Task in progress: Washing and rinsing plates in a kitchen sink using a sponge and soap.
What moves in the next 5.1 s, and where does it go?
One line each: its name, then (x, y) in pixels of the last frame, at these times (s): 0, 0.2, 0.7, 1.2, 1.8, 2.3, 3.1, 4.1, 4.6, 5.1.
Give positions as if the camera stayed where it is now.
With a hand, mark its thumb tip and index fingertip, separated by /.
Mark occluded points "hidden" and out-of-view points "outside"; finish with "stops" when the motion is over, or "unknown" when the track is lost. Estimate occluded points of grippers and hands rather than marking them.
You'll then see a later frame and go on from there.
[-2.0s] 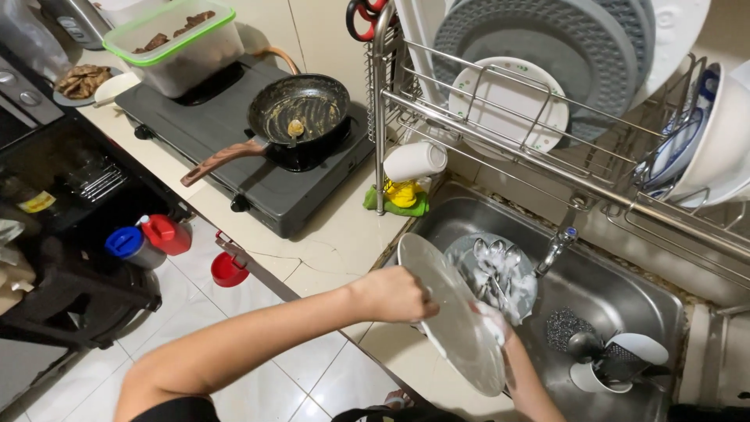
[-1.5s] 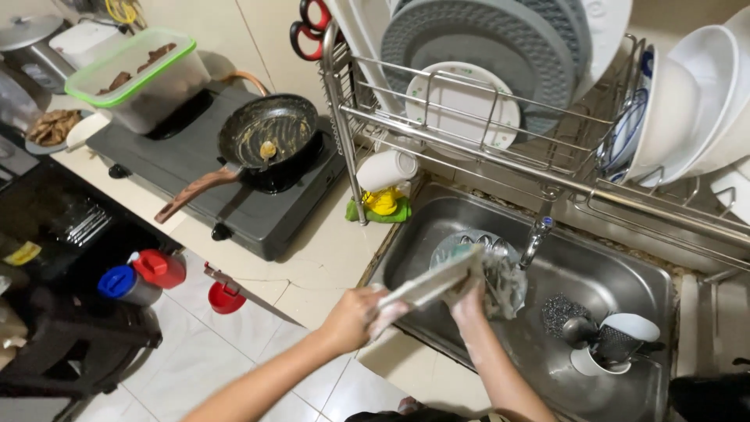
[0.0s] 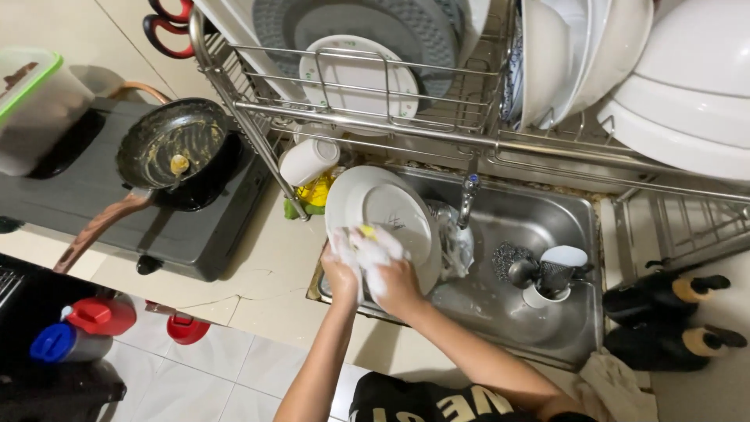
white dinner plate: (383, 232) (378, 234) (376, 259) (381, 265) (382, 274) (372, 274) (369, 277) (365, 277) (419, 252) (450, 245)
yellow sponge: (373, 241) (397, 295) (380, 267) (475, 259) (614, 224) stops
left hand: (339, 231)/(346, 233) (322, 241)/(329, 244) (324, 251)/(335, 259) (335, 262)/(340, 272) (327, 275)/(331, 280) (316, 272)/(328, 277) (313, 270)/(327, 273) (304, 284)/(317, 275) (362, 242)/(366, 251) (439, 228)/(425, 215)
right hand: (362, 273)/(364, 272) (396, 290)/(395, 272) (397, 291)/(391, 281) (464, 263)/(458, 258) (567, 204)/(574, 192) (500, 215)/(496, 212) (437, 182)/(435, 200) (442, 236)/(429, 231) (471, 226)/(465, 229) (494, 223)/(498, 229)

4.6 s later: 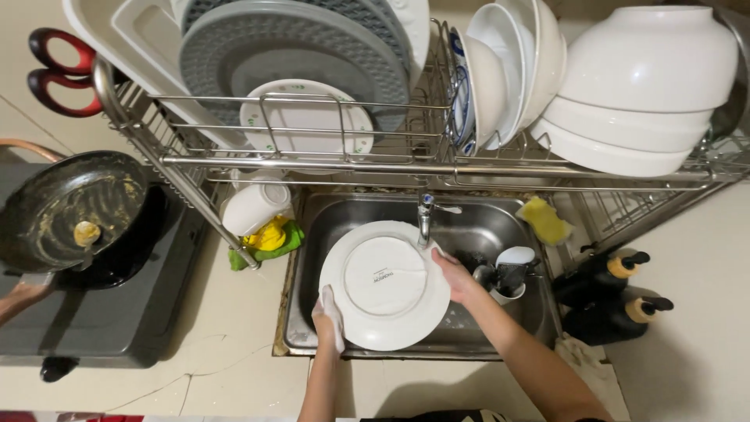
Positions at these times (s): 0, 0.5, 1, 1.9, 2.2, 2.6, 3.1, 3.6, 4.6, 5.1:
white dinner plate: (384, 285) (414, 272) (411, 281) (410, 275) (408, 270) (418, 265) (368, 251) (350, 253) (401, 277) (411, 276)
bunch of black and white utensils: (510, 268) (510, 268) (510, 268) (510, 268) (510, 268) (510, 268) (510, 268) (455, 249) hidden hidden
left hand: (325, 287)/(329, 294) (402, 258)/(385, 246) (437, 232)/(424, 228) (443, 235)/(427, 225) (447, 285)/(453, 264) (378, 237)/(362, 230) (353, 234)/(334, 231) (353, 249)/(337, 244) (439, 273)/(435, 249) (439, 236)/(421, 225)
right hand: (430, 249)/(423, 252) (452, 244)/(455, 247) (451, 250)/(452, 252) (462, 248)/(457, 254) (461, 246)/(453, 250) (471, 243)/(461, 250) (434, 237)/(436, 237) (457, 246)/(459, 239) (454, 254)/(441, 260) (459, 255)/(451, 261)

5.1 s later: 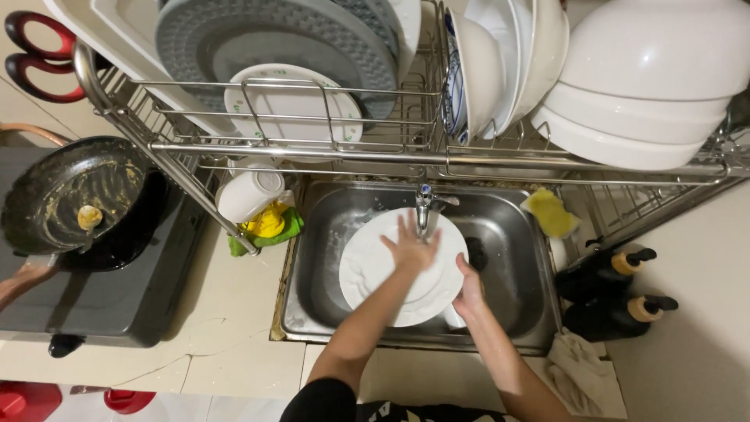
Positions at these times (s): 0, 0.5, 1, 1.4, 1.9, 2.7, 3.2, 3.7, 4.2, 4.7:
white dinner plate: (403, 266) (420, 250) (419, 248) (411, 252) (399, 262) (422, 252) (409, 259) (393, 267) (391, 243) (347, 255)
left hand: (432, 226)/(416, 215) (405, 252)/(392, 233) (406, 261)/(406, 240) (433, 263)/(430, 244) (449, 260)/(452, 239) (428, 287)/(431, 266) (439, 268)/(436, 248) (450, 262)/(449, 237) (350, 231)/(335, 225) (320, 258)/(315, 241)
right hand: (452, 246)/(445, 251) (470, 242)/(462, 245) (475, 246)/(461, 247) (467, 243)/(451, 245) (461, 254)/(442, 253) (479, 251)/(462, 250) (472, 255)/(450, 252) (460, 257)/(438, 256) (447, 246)/(428, 244) (407, 220)/(396, 227)

